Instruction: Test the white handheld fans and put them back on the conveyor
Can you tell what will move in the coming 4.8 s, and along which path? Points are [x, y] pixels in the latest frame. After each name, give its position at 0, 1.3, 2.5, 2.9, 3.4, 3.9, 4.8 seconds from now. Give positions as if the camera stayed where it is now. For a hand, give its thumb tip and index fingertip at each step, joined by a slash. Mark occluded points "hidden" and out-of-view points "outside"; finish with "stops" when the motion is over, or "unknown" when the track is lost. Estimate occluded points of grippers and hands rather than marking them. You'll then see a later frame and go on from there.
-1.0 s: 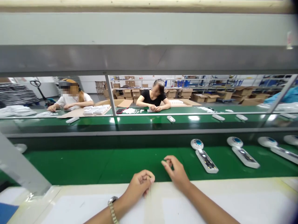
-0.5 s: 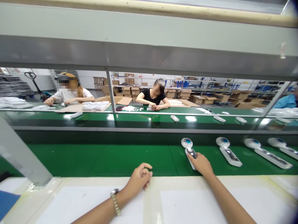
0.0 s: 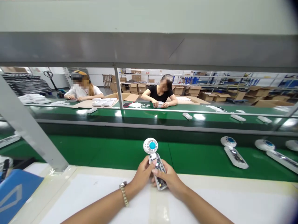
white handheld fan: [156, 164] [156, 165] [155, 168] [155, 168] [171, 153] [187, 151] [132, 153]
white handheld fan: [234, 153] [234, 153] [234, 153] [234, 153] [234, 153] [234, 153] [154, 149]
white handheld fan: [277, 156] [277, 156] [277, 156] [277, 156] [277, 156] [277, 156] [228, 161]
left hand: [157, 161]/[157, 160] [153, 159]/[143, 146] [152, 161]/[150, 147] [152, 161]/[150, 147] [152, 160]/[147, 146] [155, 167]/[156, 156] [158, 151]/[153, 149]
right hand: [155, 168]/[154, 163] [158, 168]/[154, 164] [156, 175]/[153, 167] [157, 176]/[153, 167] [169, 159]/[169, 152] [184, 153]/[183, 153] [193, 152]/[196, 152]

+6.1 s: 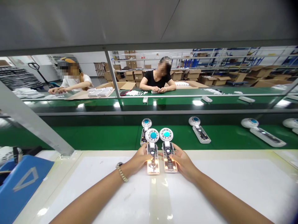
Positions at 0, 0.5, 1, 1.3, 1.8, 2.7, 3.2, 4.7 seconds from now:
white handheld fan: [153, 152] [154, 151] [154, 151] [154, 151] [154, 152] [154, 152] [154, 151] [111, 133]
white handheld fan: [168, 151] [170, 150] [169, 150] [170, 151] [169, 152] [169, 151] [169, 151] [131, 133]
white handheld fan: [199, 130] [199, 130] [199, 130] [199, 130] [199, 130] [199, 130] [199, 130] [143, 137]
white handheld fan: [263, 133] [263, 133] [263, 133] [263, 133] [263, 133] [263, 133] [263, 133] [180, 138]
left hand: [156, 158]/[155, 146] [156, 157]/[154, 145] [157, 156]/[155, 145] [156, 157]/[154, 145] [157, 159]/[154, 145] [156, 159]/[154, 145] [157, 159]/[155, 146] [146, 134]/[144, 131]
right hand: [169, 154]/[167, 143] [169, 153]/[167, 143] [168, 154]/[168, 143] [169, 154]/[168, 142] [169, 157]/[168, 142] [169, 157]/[168, 143] [169, 158]/[168, 144] [172, 141]/[173, 138]

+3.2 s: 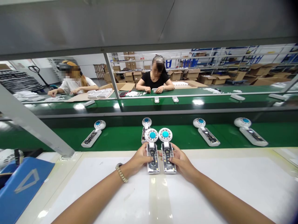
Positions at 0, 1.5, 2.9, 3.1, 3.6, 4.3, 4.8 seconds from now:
white handheld fan: [152, 151] [19, 141] stops
white handheld fan: [168, 151] [40, 137] stops
white handheld fan: [145, 129] [142, 135] [155, 147] stops
white handheld fan: [206, 132] [182, 140] [169, 146] [169, 145] [170, 145] [170, 146] [170, 148]
left hand: [156, 159]/[155, 146] [146, 134]/[144, 132] [158, 153]/[157, 143] [157, 152]/[156, 142] [160, 152]/[157, 143] [159, 153]/[157, 142] [159, 155]/[156, 143]
right hand: [168, 157]/[167, 143] [171, 140]/[172, 138] [169, 150]/[166, 142] [169, 150]/[166, 142] [169, 151]/[166, 141] [169, 152]/[166, 141] [168, 155]/[165, 142]

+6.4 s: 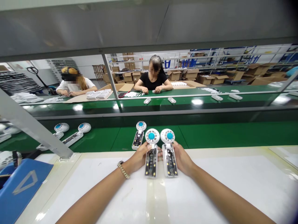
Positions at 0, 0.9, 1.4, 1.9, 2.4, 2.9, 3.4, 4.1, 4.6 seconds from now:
white handheld fan: [151, 153] [116, 136] stops
white handheld fan: [169, 152] [157, 132] stops
white handheld fan: [139, 135] [123, 137] [141, 142] [148, 150] stops
left hand: [153, 146]/[156, 144] [128, 139]/[121, 134] [145, 144]/[144, 137] [151, 155]/[149, 145] [151, 155]/[149, 144] [150, 155]/[149, 144] [150, 156]/[149, 144] stops
right hand: [173, 141]/[165, 147] [170, 141]/[169, 135] [168, 142]/[167, 137] [170, 141]/[170, 138] [171, 143]/[170, 141] [169, 146]/[168, 143] [169, 145]/[168, 142] [169, 145]/[168, 142] [173, 139]/[174, 147]

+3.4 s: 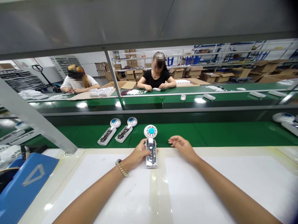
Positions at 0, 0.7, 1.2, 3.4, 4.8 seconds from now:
white handheld fan: [151, 147] [151, 147] [150, 146] [68, 122] [68, 122]
left hand: [153, 153]/[151, 141] [153, 154]/[151, 141] [154, 154]/[152, 141] [168, 160]/[172, 150] [130, 141]/[134, 136]
right hand: [172, 143]/[171, 140] [172, 142]/[171, 140] [176, 137]/[176, 144] [158, 157]/[156, 159] [163, 156]/[154, 156]

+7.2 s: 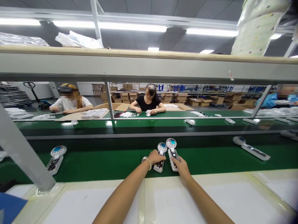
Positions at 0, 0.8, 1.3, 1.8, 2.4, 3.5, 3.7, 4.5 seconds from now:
white handheld fan: [160, 157] [141, 167] stops
white handheld fan: [173, 154] [144, 159] [146, 158] stops
left hand: [166, 159]/[162, 157] [145, 171]/[144, 163] [144, 174]/[144, 163] [145, 172]/[146, 163] [146, 174]/[146, 163] [146, 173]/[146, 163] [146, 173]/[146, 163] [145, 175]/[145, 164]
right hand: [171, 158]/[172, 157] [154, 168]/[154, 160] [153, 168]/[153, 161] [153, 168]/[152, 160] [153, 168]/[153, 160] [153, 170]/[153, 160] stops

